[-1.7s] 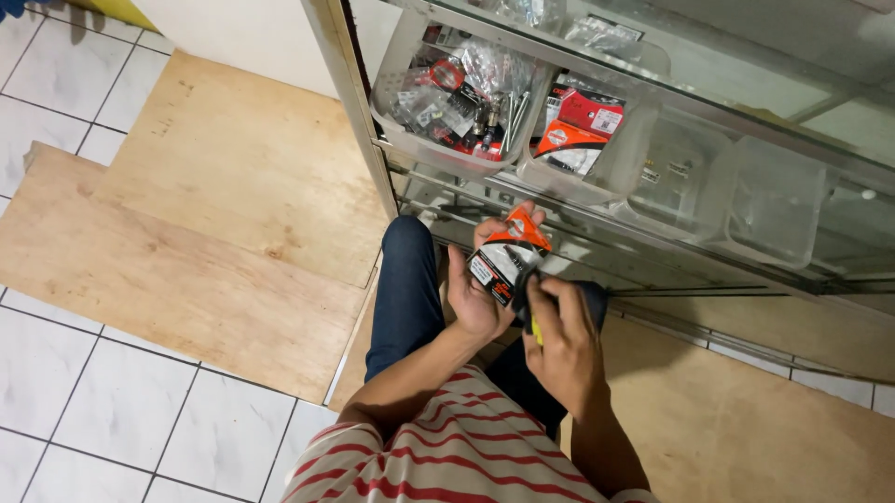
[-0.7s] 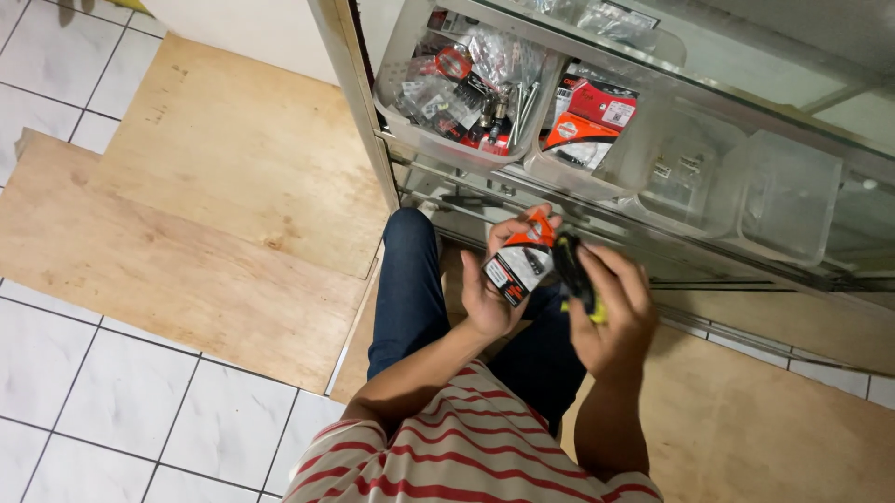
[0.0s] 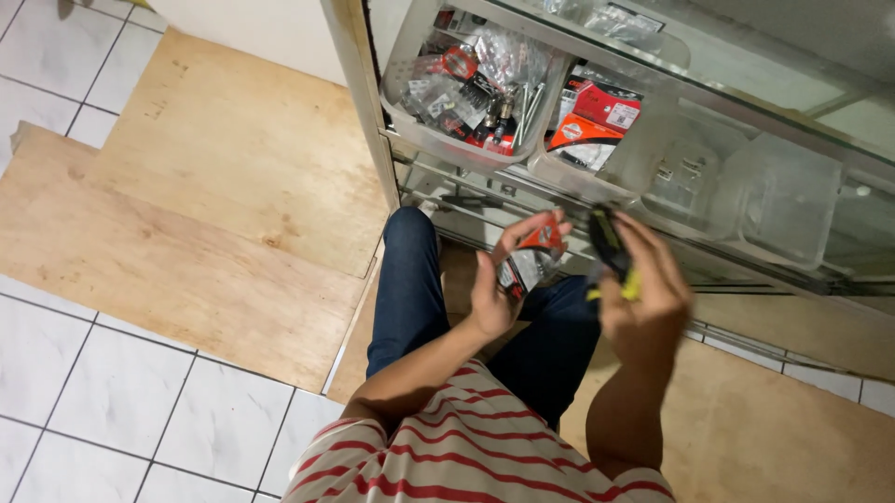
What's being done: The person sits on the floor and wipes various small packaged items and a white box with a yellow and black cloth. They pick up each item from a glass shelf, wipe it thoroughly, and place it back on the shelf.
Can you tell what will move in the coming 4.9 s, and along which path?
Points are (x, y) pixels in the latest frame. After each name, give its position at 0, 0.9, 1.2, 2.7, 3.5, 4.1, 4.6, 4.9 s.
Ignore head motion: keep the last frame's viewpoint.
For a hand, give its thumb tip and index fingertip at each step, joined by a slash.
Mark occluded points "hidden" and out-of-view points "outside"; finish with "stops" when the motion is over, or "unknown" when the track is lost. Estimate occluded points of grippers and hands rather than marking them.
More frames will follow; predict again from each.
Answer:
orange, white and black carded parts package: (531, 257) (525, 262) (518, 254) (515, 222) (532, 213) stops
yellow and black cloth: (611, 254) (579, 292) (552, 321) (577, 296) (605, 242) (560, 282) (533, 247) (607, 269)
left hand: (477, 254)/(546, 215) (521, 249)/(548, 232) (510, 239)/(541, 218) (446, 217)/(515, 173) (477, 197)/(535, 164) (472, 196)/(529, 160) (474, 203)/(542, 172) (467, 199)/(531, 158)
right hand: (615, 266)/(623, 219) (581, 289)/(583, 256) (563, 330)/(555, 297) (586, 297)/(594, 255) (593, 258)/(603, 218) (556, 291)/(553, 242) (529, 282)/(525, 241) (579, 284)/(615, 244)

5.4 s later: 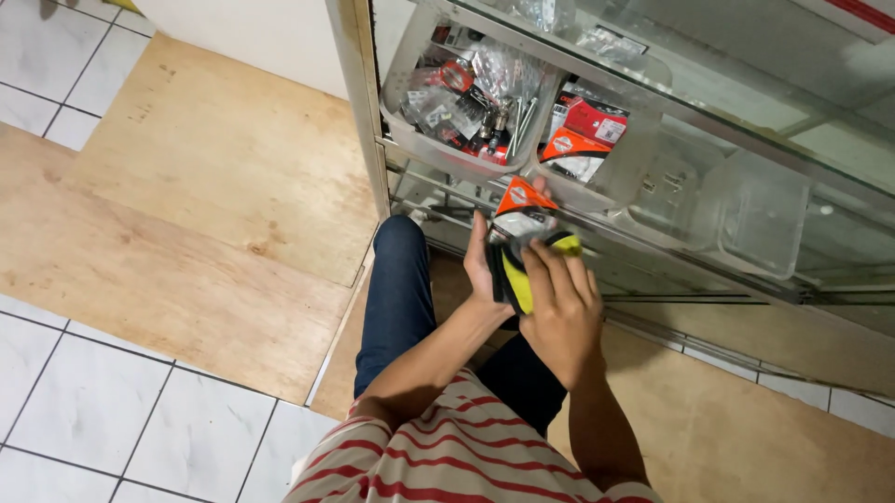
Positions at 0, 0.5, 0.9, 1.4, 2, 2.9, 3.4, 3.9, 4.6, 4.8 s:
orange, white and black carded parts package: (524, 217) (548, 213) (544, 239) (548, 236) (545, 230) (530, 234) (532, 260) (521, 246) (534, 247) (533, 249)
yellow and black cloth: (526, 270) (565, 248) (580, 322) (541, 291) (555, 276) (531, 289) (569, 266) (549, 342) (567, 302) (599, 329)
left hand: (475, 210)/(537, 190) (508, 236)/(566, 217) (488, 221)/(552, 192) (478, 235)/(553, 203) (476, 247)/(556, 213) (465, 242)/(533, 203) (481, 253)/(553, 214) (459, 247)/(521, 198) (529, 257)/(525, 227) (525, 263)/(524, 238)
right hand: (540, 290)/(532, 245) (567, 288)/(563, 232) (583, 339)/(570, 286) (544, 320)/(538, 274) (552, 311)/(559, 255) (531, 311)/(531, 267) (569, 294)/(584, 243) (563, 358)/(557, 307) (570, 313)/(572, 270) (600, 337)/(601, 267)

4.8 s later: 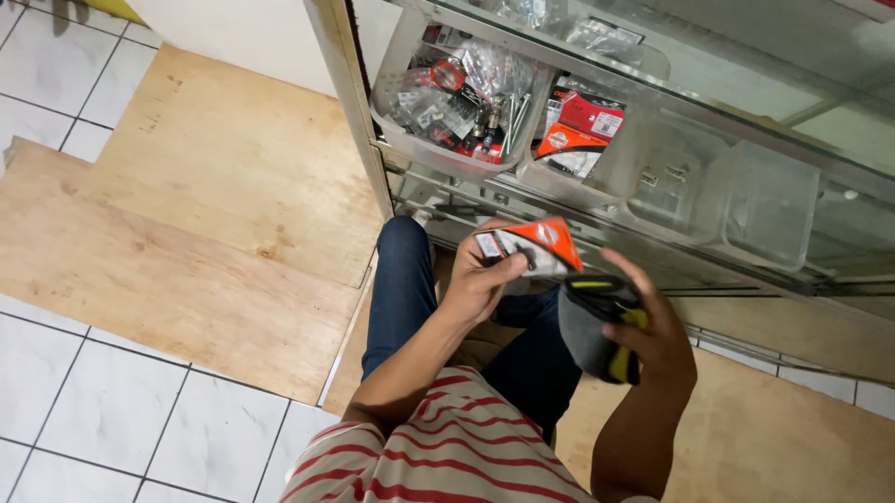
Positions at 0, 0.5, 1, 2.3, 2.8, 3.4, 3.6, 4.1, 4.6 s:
orange, white and black carded parts package: (530, 247) (545, 270) (531, 250) (535, 254) (545, 266) (545, 273) (547, 272) (554, 275) (539, 269)
yellow and black cloth: (601, 327) (553, 329) (582, 303) (594, 277) (629, 250) (622, 249) (649, 242) (634, 240) (604, 246)
left hand: (522, 261)/(522, 236) (525, 265)/(568, 224) (484, 207)/(548, 189) (481, 214)/(554, 206) (496, 223)/(566, 221) (508, 228)/(574, 226) (503, 225)/(574, 225) (520, 222)/(573, 237) (534, 214)/(566, 235)
right hand: (602, 335)/(602, 264) (569, 329)/(561, 280) (589, 314)/(586, 285) (583, 297)/(572, 274) (626, 279)/(602, 240) (616, 277)/(589, 245) (646, 269)/(629, 227) (609, 269)/(604, 233) (582, 269)/(571, 247)

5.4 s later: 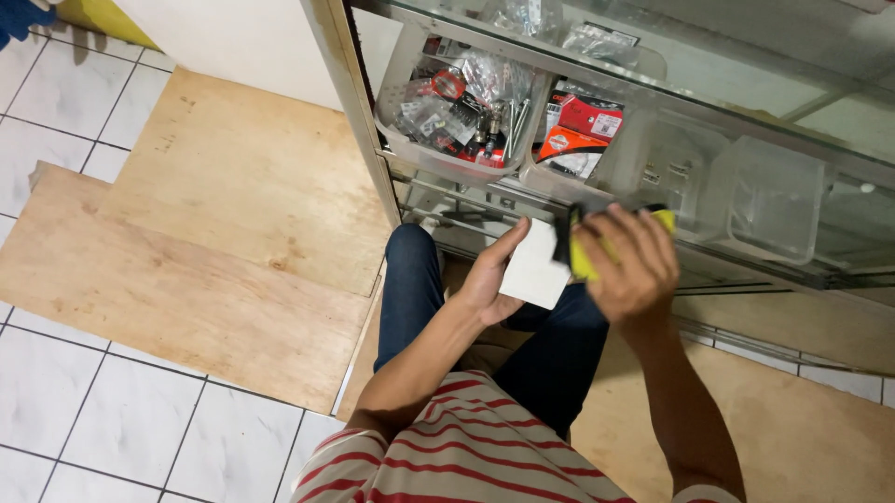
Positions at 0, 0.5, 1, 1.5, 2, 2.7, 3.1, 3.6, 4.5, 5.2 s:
orange, white and black carded parts package: (538, 264) (521, 259) (533, 242) (535, 258) (531, 253) (533, 249) (531, 240) (534, 251) (565, 264) (547, 257)
yellow and black cloth: (604, 242) (569, 269) (552, 286) (625, 254) (599, 271) (538, 336) (524, 300) (552, 321) (574, 330) (580, 299)
left hand: (519, 221)/(554, 235) (521, 221)/(573, 227) (508, 215)/(558, 214) (502, 216)/(556, 212) (494, 215)/(546, 207) (495, 213)/(545, 201) (491, 214)/(541, 200) (497, 227)/(542, 204) (542, 264)/(546, 218) (531, 231)/(560, 205)
right hand: (591, 256)/(576, 230) (556, 284)/(529, 264) (552, 303)/(525, 285) (616, 277)/(604, 236) (596, 290)/(577, 257) (552, 354)/(525, 316) (549, 315)/(532, 271) (563, 339)/(546, 295) (576, 336)/(585, 298) (578, 308)/(586, 284)

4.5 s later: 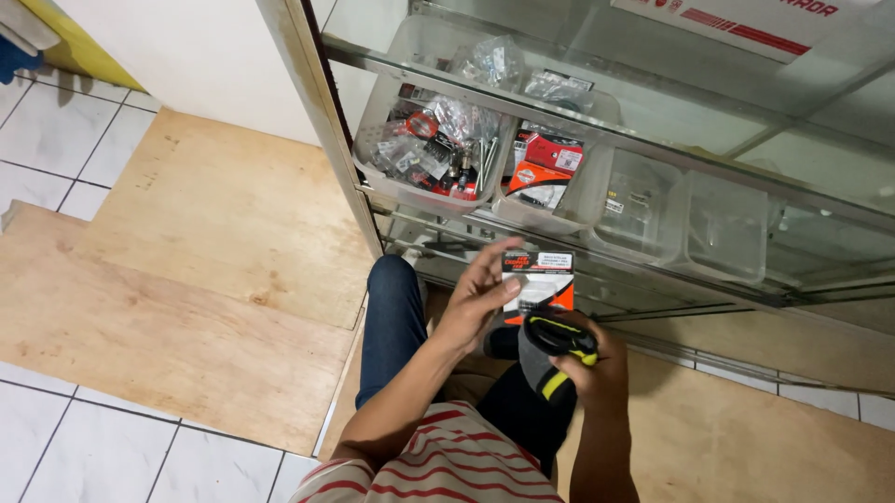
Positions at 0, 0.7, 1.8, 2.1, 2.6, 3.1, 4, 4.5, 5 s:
orange, white and black carded parts package: (538, 285) (521, 279) (507, 271) (548, 293) (549, 266) (549, 283) (531, 286) (548, 291) (498, 266)
yellow and black cloth: (554, 349) (555, 318) (526, 334) (569, 339) (570, 337) (627, 326) (573, 312) (583, 324) (532, 352)
left hand: (517, 286)/(519, 241) (505, 255)/(531, 228) (463, 251)/(508, 229) (464, 245)/(517, 227) (522, 270)/(539, 260) (534, 284)/(545, 276) (522, 281)/(536, 279) (527, 293)/(542, 284) (473, 272)/(474, 244)
right hand: (556, 355)/(562, 317) (555, 327)/(560, 303) (516, 341)/(516, 321) (564, 357)/(570, 324) (565, 347)/(571, 313) (629, 331)/(665, 297) (572, 324)/(580, 293) (579, 328)/(602, 311) (532, 361)/(539, 331)

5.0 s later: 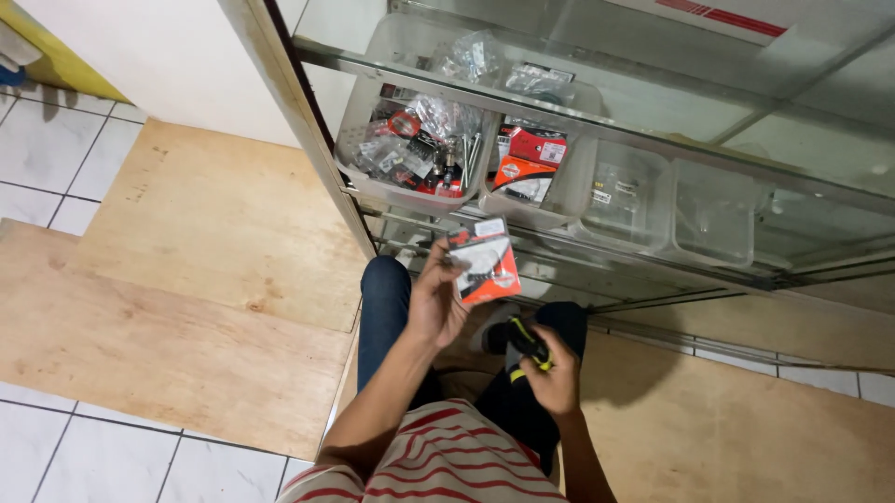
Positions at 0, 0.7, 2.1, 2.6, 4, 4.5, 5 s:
orange, white and black carded parts package: (484, 261) (537, 179) (515, 193) stops
yellow and black cloth: (526, 347) (527, 352) (531, 343) (529, 343) (577, 315) (566, 313) (548, 318)
small clear plastic parts bag: hidden hidden hidden (406, 105) (528, 317) (521, 322) (520, 299)
left hand: (458, 269)/(458, 241) (523, 199)/(539, 162) (436, 125)/(420, 122) (400, 103)/(398, 112) (512, 309)/(537, 298) (508, 314)/(528, 307) (507, 304)/(531, 294)
right hand: (527, 356)/(532, 325) (521, 359)/(532, 340) (523, 349)/(538, 333) (519, 349)/(537, 333) (582, 324)/(577, 301) (545, 329)/(542, 316) (526, 343)/(514, 332)

